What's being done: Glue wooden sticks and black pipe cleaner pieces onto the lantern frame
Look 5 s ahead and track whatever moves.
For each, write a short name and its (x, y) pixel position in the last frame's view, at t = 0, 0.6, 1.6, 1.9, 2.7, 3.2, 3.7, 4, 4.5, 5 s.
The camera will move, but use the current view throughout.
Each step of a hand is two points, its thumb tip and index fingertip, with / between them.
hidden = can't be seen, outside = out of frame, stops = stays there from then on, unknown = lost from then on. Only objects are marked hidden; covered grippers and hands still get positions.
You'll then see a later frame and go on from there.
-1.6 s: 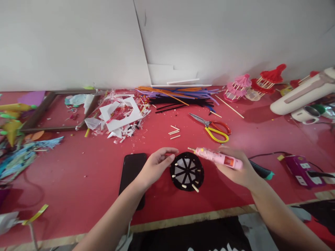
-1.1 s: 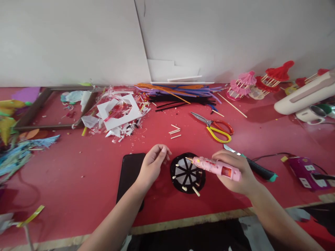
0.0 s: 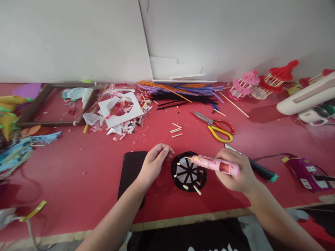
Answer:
pink hot glue gun: (216, 165) (216, 164) (227, 163) (224, 169) (205, 151) (203, 149) (201, 145) stops
round black lantern frame: (188, 172) (188, 172) (189, 172) (190, 174) stops
short wooden stick: (177, 135) (177, 135) (177, 135) (177, 135) (178, 137) (191, 145) (197, 152) (190, 159) (188, 167) (190, 165)
left hand: (171, 147)/(171, 153) (171, 147)/(172, 153) (176, 161)/(177, 157) (176, 167)/(178, 160) (173, 136)/(174, 138) (187, 143)/(189, 146) (177, 160)/(176, 160) (180, 164)/(179, 164) (182, 167)/(179, 165) (180, 169)/(178, 159)
right hand: (219, 164)/(222, 169) (220, 162)/(223, 170) (229, 162)/(227, 163) (224, 166)/(222, 167) (219, 156)/(210, 145) (193, 145)/(190, 146) (198, 154)/(195, 153) (192, 161)/(190, 159) (190, 168)/(188, 169) (192, 165)/(189, 168)

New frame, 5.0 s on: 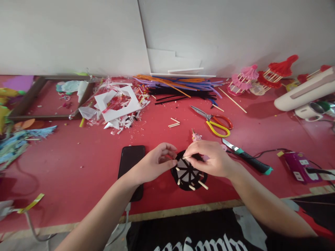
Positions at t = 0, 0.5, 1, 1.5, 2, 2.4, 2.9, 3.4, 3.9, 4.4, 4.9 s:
short wooden stick: (186, 158) (189, 151) (188, 152) stops
left hand: (177, 162)/(176, 153) (181, 152)/(183, 151) (182, 149)/(181, 155) (181, 149)/(180, 155) (181, 150)/(180, 155) (181, 150)/(181, 155) (181, 150)/(181, 156) (180, 150)/(184, 152) stops
right hand: (189, 158)/(186, 161) (191, 152)/(189, 153) (191, 151)/(187, 153) (191, 152)/(188, 154) (190, 152)/(187, 154) (189, 151)/(186, 153) (189, 152)/(186, 154) (189, 151)/(186, 152) (189, 152)/(185, 153) (189, 154)/(183, 156) (189, 154)/(182, 149)

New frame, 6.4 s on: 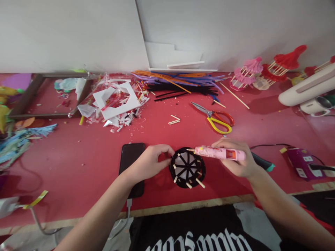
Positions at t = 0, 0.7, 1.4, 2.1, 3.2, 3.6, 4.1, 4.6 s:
pink hot glue gun: (219, 153) (217, 154) (215, 147) (202, 133) stops
short wooden stick: (175, 117) (175, 117) (175, 117) (175, 117) (174, 116) (180, 115) (192, 145) (190, 150)
left hand: (168, 159)/(174, 160) (168, 160)/(174, 160) (167, 161)/(173, 161) (168, 158)/(175, 158) (180, 155)/(185, 152) (179, 154)/(181, 153) stops
right hand: (222, 156)/(214, 151) (222, 154)/(222, 157) (221, 148)/(215, 144) (194, 117)/(190, 116) (179, 116)/(176, 117) (183, 119)/(179, 119) (196, 144)/(192, 142) (195, 147)/(189, 148)

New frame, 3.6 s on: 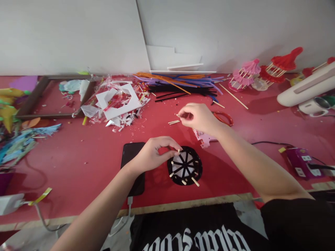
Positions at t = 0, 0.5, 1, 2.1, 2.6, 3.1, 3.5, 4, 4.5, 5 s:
round black lantern frame: (185, 165) (185, 165) (185, 165) (185, 165) (193, 168) stops
short wooden stick: (179, 151) (180, 151) (179, 151) (179, 150) (182, 158) (183, 158) (183, 158) (183, 158) stops
short wooden stick: (180, 115) (191, 143) (189, 147) (187, 148) (189, 149) hidden hidden hidden (193, 150) (192, 151)
left hand: (178, 152)/(181, 152) (179, 152)/(181, 153) (180, 152)/(181, 153) (181, 154)/(186, 146) (179, 155)/(187, 148) (181, 160)/(185, 153) (180, 159)/(185, 155) (180, 157)/(185, 153) (185, 164)/(186, 158) (189, 162)/(190, 164)
right hand: (183, 119)/(179, 118) (195, 143)/(192, 141) (194, 146)/(189, 147) (192, 150)/(186, 151) (193, 151)/(187, 152) (195, 152)/(188, 152) (196, 153)/(190, 156) (195, 151)/(188, 153) (196, 151)/(189, 146) (202, 153)/(194, 146)

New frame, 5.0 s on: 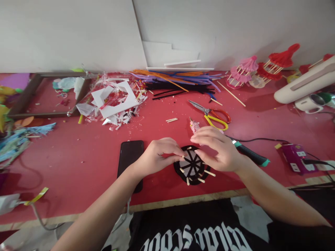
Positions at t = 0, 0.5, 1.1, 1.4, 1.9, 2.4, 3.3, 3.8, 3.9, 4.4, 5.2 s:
pink hot glue gun: (196, 127) (196, 127) (196, 127) (196, 127) (196, 127) (196, 127) (196, 127) (196, 127) (196, 127) (196, 127) (201, 136)
left hand: (186, 160)/(187, 161) (177, 157)/(184, 147) (178, 155)/(180, 153) (177, 155)/(180, 154) (178, 156)/(180, 154) (170, 158)/(178, 147) (189, 186)/(187, 141) (188, 183)/(188, 143) (188, 183)/(188, 143) (189, 185)/(187, 143) (190, 188)/(183, 142)
right hand: (199, 150)/(191, 143) (186, 158)/(184, 161) (190, 152)/(186, 162) (189, 150)/(186, 162) (185, 153)/(183, 162) (198, 147)/(188, 148) (189, 190)/(195, 186) (191, 179)/(195, 183) (192, 177)/(196, 181) (191, 186)/(194, 177) (213, 139)/(203, 131)

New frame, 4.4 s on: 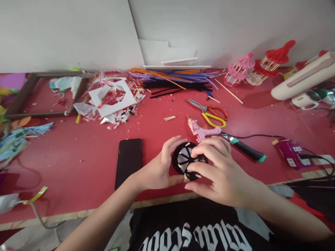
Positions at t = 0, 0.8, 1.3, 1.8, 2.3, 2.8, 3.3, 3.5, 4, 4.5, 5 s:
pink hot glue gun: (200, 131) (199, 133) (220, 137) (215, 145) (215, 144) (215, 143) (221, 143) (224, 145) stops
short wooden stick: (187, 145) (182, 144) (176, 143) stops
left hand: (187, 181)/(184, 140) (188, 184)/(180, 139) (187, 183)/(173, 139) (187, 181)/(176, 137) (187, 180)/(178, 137) stops
right hand: (188, 182)/(191, 173) (211, 136)/(201, 129) (223, 141)/(221, 141) (218, 145)/(220, 146) (221, 144)/(222, 145) (221, 144)/(225, 146) (223, 144)/(222, 145) (227, 146)/(227, 146) (227, 145)/(228, 147) (228, 145)/(234, 148) (229, 145)/(231, 148)

